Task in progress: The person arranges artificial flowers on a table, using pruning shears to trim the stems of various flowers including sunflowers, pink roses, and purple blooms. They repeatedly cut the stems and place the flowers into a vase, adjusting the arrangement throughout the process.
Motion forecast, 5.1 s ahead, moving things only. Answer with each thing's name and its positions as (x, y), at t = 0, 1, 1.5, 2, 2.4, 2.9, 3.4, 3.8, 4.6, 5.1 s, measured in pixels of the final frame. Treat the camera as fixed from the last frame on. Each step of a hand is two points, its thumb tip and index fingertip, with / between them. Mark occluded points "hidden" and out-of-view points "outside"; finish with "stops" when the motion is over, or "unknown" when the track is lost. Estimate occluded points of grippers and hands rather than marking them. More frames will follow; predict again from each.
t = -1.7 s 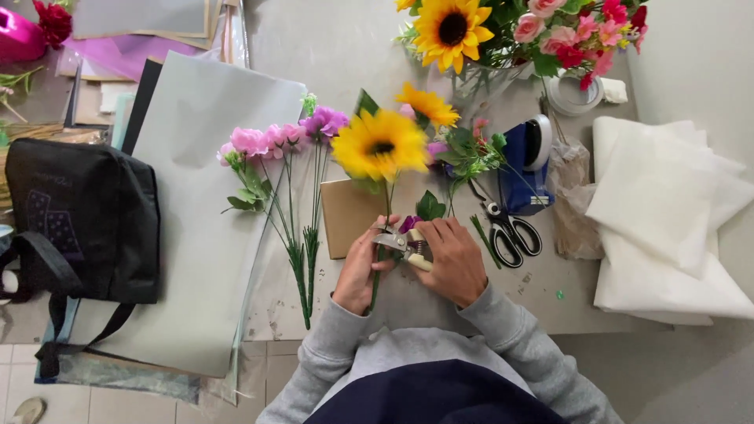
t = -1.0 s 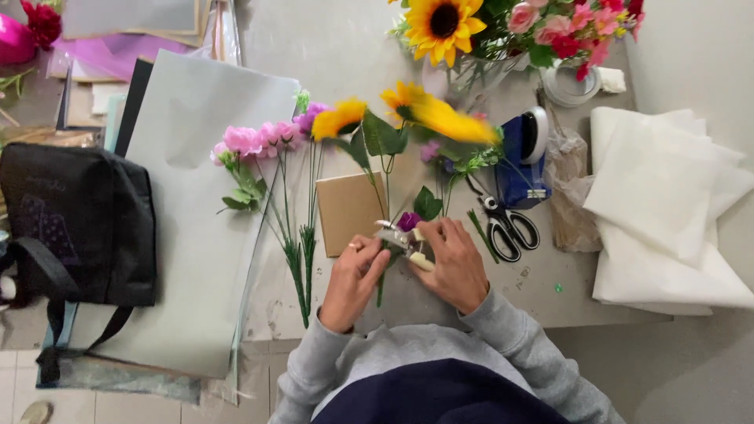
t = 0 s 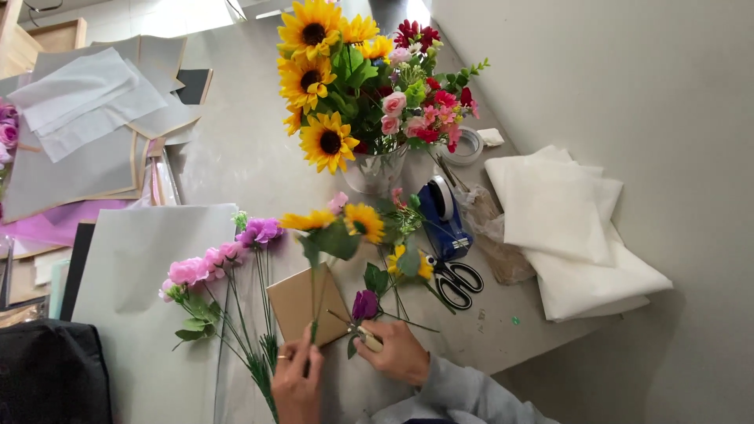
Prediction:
cream-handled pruning shears: (359, 333) (451, 302) (451, 311) stops
sunflower bunch with thick green stem: (326, 250) (218, 305) (210, 307) stops
single sunflower stem: (410, 264) (410, 264) (410, 264) (346, 248) (350, 246) stops
pale pink rose sprig: (397, 113) (397, 113) (397, 113) (412, 82) (386, 65) (339, 67) (351, 66) (350, 83) (358, 69) outside
left hand: (314, 349)/(308, 323) (262, 374)/(235, 375) (383, 363)/(371, 357) (376, 316)/(369, 325) (376, 189)/(371, 171) (378, 87)/(379, 92) (389, 88)/(382, 100) (382, 97)/(371, 113) (373, 86)/(363, 88) (386, 71)/(380, 60)
right hand: (356, 339)/(370, 344) (448, 315)/(464, 284) (423, 108)/(439, 81) (430, 56)/(434, 54) (404, 20)/(413, 27) (402, 55)/(402, 49) (396, 84)/(404, 85) (384, 77)/(392, 70) (381, 128)/(392, 132) (392, 111)/(403, 105)

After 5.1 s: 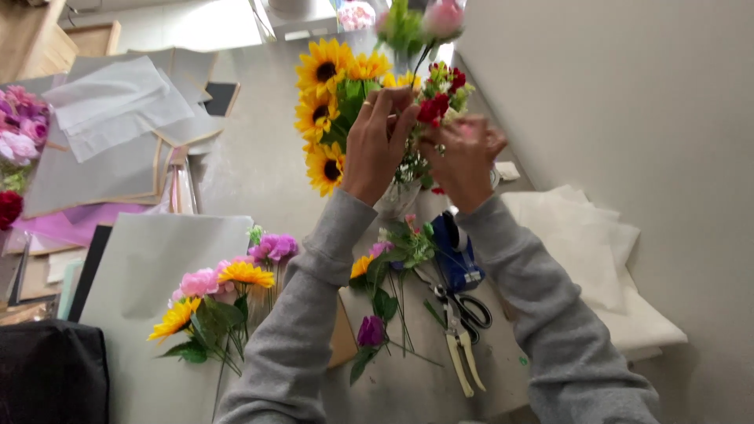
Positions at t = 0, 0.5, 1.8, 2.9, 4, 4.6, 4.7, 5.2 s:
cream-handled pruning shears: (458, 346) (458, 346) (385, 359) (386, 359) (373, 369) (431, 354) (433, 354) (428, 310)
pale pink rose sprig: (418, 26) (447, 190) (332, 218) (449, 275) (396, 281) stops
thick green stem piece: hidden hidden hidden hidden (350, 368) (387, 359) (408, 363) (457, 348)
left hand: (418, 110)/(413, 99) (400, 323)/(396, 304) (344, 356)/(348, 344) (354, 358)/(361, 356) (346, 368)/(351, 366) (382, 364)/(388, 355) (406, 363)/(408, 348) (367, 338)/(370, 325)
right hand: (416, 143)/(426, 138) (432, 308)/(434, 289) (388, 382)/(389, 379) (387, 377)/(385, 336) (374, 391)/(377, 366) (403, 377)/(418, 367) (407, 375)/(422, 364) (444, 316)/(438, 309)

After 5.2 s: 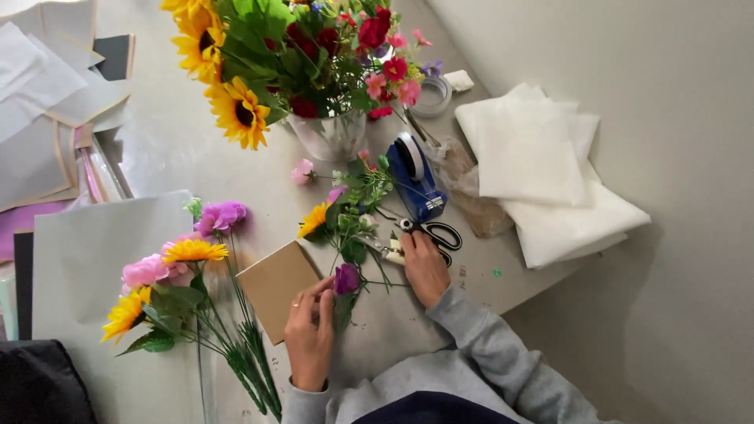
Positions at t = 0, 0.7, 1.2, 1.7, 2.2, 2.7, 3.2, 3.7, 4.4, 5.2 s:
cream-handled pruning shears: (395, 251) (452, 274) (415, 275) (420, 281) stops
thick green stem piece: (427, 282) (486, 248) stops
spray of small pink and red blossoms: (395, 82) (395, 82) (395, 82) (395, 82) (335, 48) (236, 63) (218, 106) (215, 132) (174, 116) (118, 116)
red rose sprig: (375, 29) (375, 29) (375, 29) (375, 29) hidden hidden hidden hidden outside (276, 93)
left hand: (328, 295)/(330, 281) (299, 295)/(302, 281) (315, 276)/(319, 263) (345, 163)/(343, 146) (336, 90)/(320, 71) (281, 94)/(287, 95) (270, 133)/(277, 121) (277, 152)/(274, 135) (249, 135)/(245, 123) (296, 163)/(249, 167)
right hand: (413, 253)/(405, 248) (437, 282)/(451, 267) (411, 292)/(423, 264) (383, 95)/(391, 56) (338, 40)/outside (353, 102)/(353, 95) (341, 83)/(351, 77) (308, 13)/(323, 20) (321, 2)/outside (311, 90)/(315, 88)

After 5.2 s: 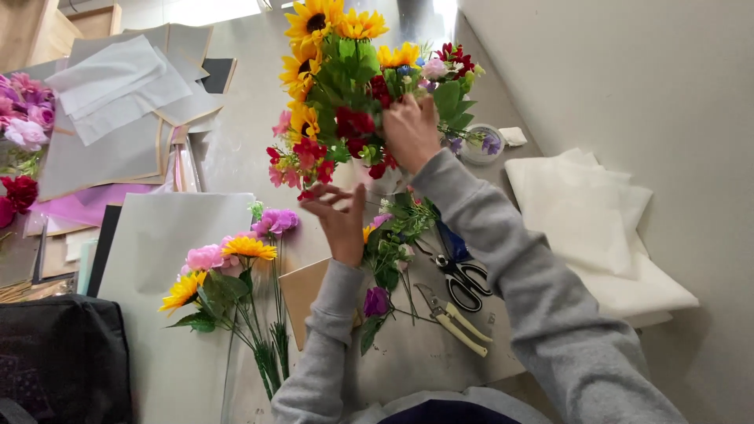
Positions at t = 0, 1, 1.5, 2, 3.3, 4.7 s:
pale pink carnation stem: hidden (404, 139) (409, 111) (516, 60) hidden hidden
large dark red flower stem: (455, 59) (455, 59) (455, 59) (455, 59) (455, 59) (499, 113)
left hand: (366, 184)/(324, 181) (372, 160)/(310, 148) (352, 146)/(311, 119) (333, 174)/(290, 170) (368, 242)/(362, 241) (396, 134)/(393, 137)
right hand: (387, 125)/(391, 124) (398, 175)/(377, 153) (414, 114)/(417, 107) (522, 68)/(523, 50) (450, 127)/(449, 125) (450, 130)/(450, 125)

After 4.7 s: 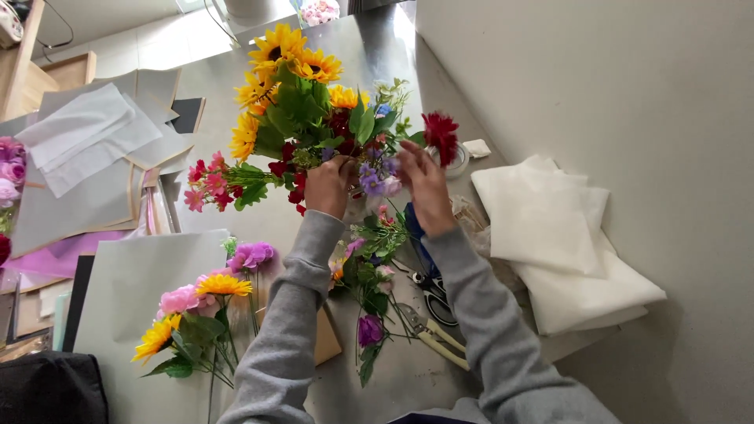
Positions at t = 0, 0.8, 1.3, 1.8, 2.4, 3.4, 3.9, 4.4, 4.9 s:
large dark red flower stem: (439, 135) (355, 135) (343, 148) (316, 148) stops
small violet flower sprig: hidden hidden hidden hidden hidden (322, 225) (396, 261) (407, 155) (335, 140)
blue flower sprig: (383, 111) (383, 111) (383, 111) (383, 111) (383, 111) (383, 111) (383, 111) (383, 111) (369, 130)
clear vase of mixed flowers: (357, 153) (357, 153) (357, 153) (338, 162) (330, 165) stops
left hand: (354, 159)/(353, 162) (343, 192)/(340, 197) (378, 235)/(363, 200) (307, 167)/(296, 143) (314, 206)/(307, 204) (329, 258)/(331, 249) (335, 321)/(325, 305) (311, 368)/(307, 351) (309, 370)/(307, 354)
right hand: (399, 155)/(400, 148) (369, 159)/(369, 155) (359, 170)/(356, 160) (340, 202)/(337, 181) (368, 194)/(366, 194) (361, 192)/(362, 172) (373, 276)/(380, 264) (386, 166)/(403, 151) (337, 155)/(339, 147)

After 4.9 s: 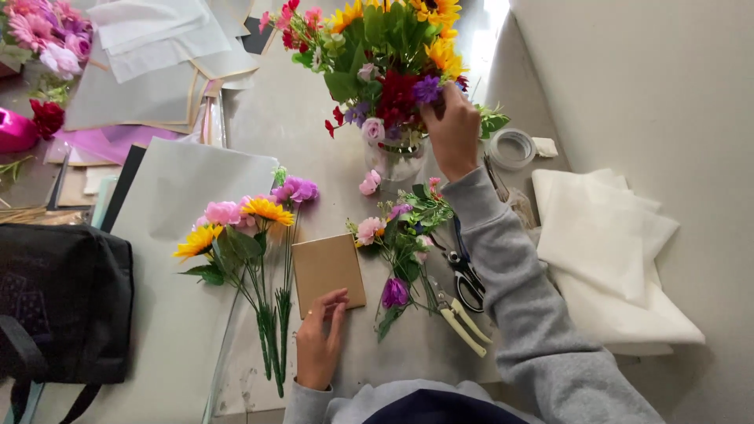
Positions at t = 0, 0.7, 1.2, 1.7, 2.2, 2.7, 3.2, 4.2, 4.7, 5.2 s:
small violet flower sprig: (428, 90) (425, 106) stops
blue flower sprig: (459, 99) (454, 103) (441, 111) (458, 104) (472, 219) (395, 262) (392, 269) (365, 277) (397, 236) (366, 274)
clear vase of mixed flowers: (392, 118) (392, 118) (405, 114) (419, 114) (416, 120) stops
left hand: (344, 308)/(345, 292) (352, 288)/(355, 274) (402, 126)/(367, 119) (394, 113)/(375, 100) (405, 254)/(402, 235) (387, 277)/(382, 261) (400, 272)/(397, 252) (355, 273)/(366, 267) (407, 275)/(410, 261) (376, 294)/(377, 297)
right hand: (423, 105)/(430, 98) (445, 105)/(459, 95) (430, 125)/(457, 107) (473, 109)/(477, 102) (478, 215)/(490, 185) (401, 275)/(413, 238) (413, 271)/(413, 255) (420, 262)/(411, 242) (421, 268)/(412, 267) (387, 299)/(386, 301)

